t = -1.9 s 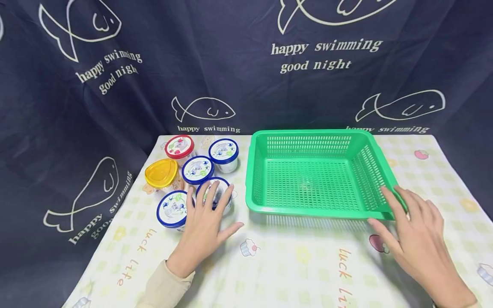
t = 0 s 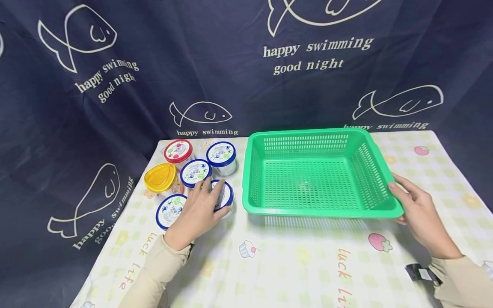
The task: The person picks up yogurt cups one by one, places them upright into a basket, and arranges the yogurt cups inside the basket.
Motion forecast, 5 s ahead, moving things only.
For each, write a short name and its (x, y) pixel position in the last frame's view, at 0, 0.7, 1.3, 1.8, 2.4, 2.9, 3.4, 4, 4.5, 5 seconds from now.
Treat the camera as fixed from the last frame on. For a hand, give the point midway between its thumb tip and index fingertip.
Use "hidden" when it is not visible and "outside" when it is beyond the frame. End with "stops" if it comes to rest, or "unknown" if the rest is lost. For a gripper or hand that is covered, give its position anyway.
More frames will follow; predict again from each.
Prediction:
white yogurt cup with blue-rimmed lid: (219, 197) (213, 172) (262, 144) (299, 145) (315, 147) (329, 143) (331, 144) (339, 148) (343, 156) (344, 157)
left hand: (232, 194) (227, 167) (278, 142) (316, 146) (332, 148) (345, 146) (347, 147) (356, 150) (361, 155) (363, 158)

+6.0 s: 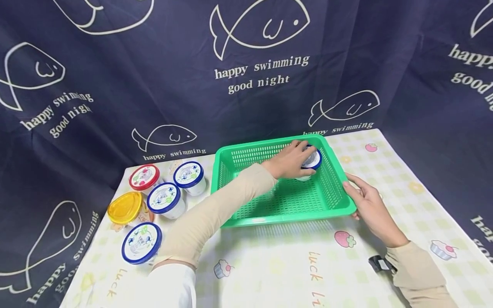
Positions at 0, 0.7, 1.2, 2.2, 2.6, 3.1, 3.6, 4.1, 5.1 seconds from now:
left hand: (322, 161) (316, 161) (309, 165) (281, 151) (269, 153) (250, 154) (230, 162) (215, 172) (208, 165)

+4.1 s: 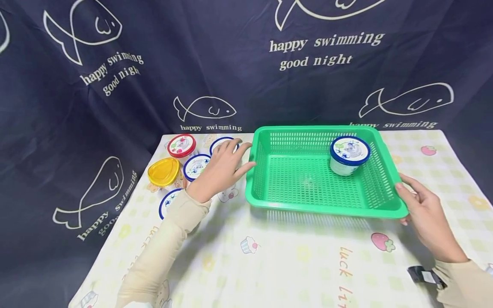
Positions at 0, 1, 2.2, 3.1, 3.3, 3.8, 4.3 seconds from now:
white yogurt cup with blue-rimmed lid: (221, 149) (228, 150) (229, 152) (233, 141) (233, 135) (245, 121) (264, 118)
left hand: (258, 154) (248, 146) (244, 147) (248, 137) (249, 132) (262, 119) (282, 117)

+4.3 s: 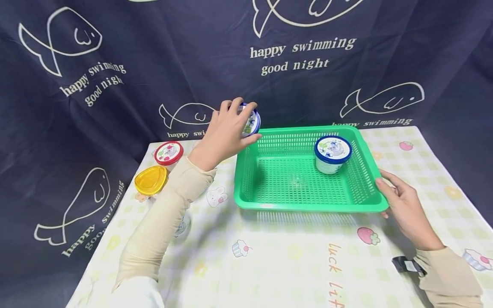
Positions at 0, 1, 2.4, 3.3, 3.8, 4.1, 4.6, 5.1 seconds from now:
white yogurt cup with blue-rimmed lid: (246, 122) (276, 128) (300, 150) (300, 154) stops
left hand: (264, 120) (295, 128) (320, 148) (321, 153) (323, 151) (324, 150) (313, 141) (300, 143)

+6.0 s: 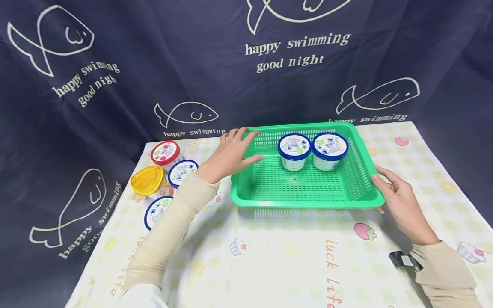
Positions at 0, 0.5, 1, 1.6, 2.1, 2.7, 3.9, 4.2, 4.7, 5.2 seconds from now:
white yogurt cup with blue-rimmed lid: (183, 175) (183, 175) (183, 175) (183, 175) (183, 175) (181, 177) (191, 174) (196, 172) (199, 163) (204, 144)
left hand: (267, 145) (259, 150) (246, 154) (232, 155) (226, 161) (209, 164) (210, 169) (214, 164) (216, 152) (225, 136)

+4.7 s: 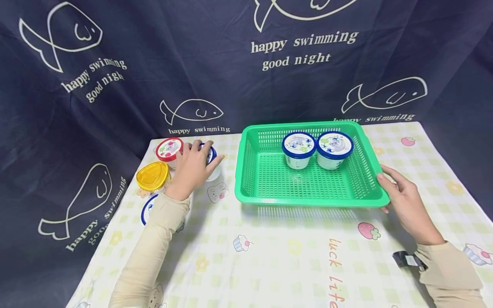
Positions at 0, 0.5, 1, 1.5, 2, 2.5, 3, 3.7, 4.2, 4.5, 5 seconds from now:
white yogurt cup with blue-rimmed lid: (203, 160) (209, 141) (230, 130) (249, 134) (265, 136) (270, 140) (269, 144) (266, 150) stops
left hand: (221, 149) (230, 133) (252, 125) (269, 127) (284, 128) (289, 132) (286, 138) (284, 145) stops

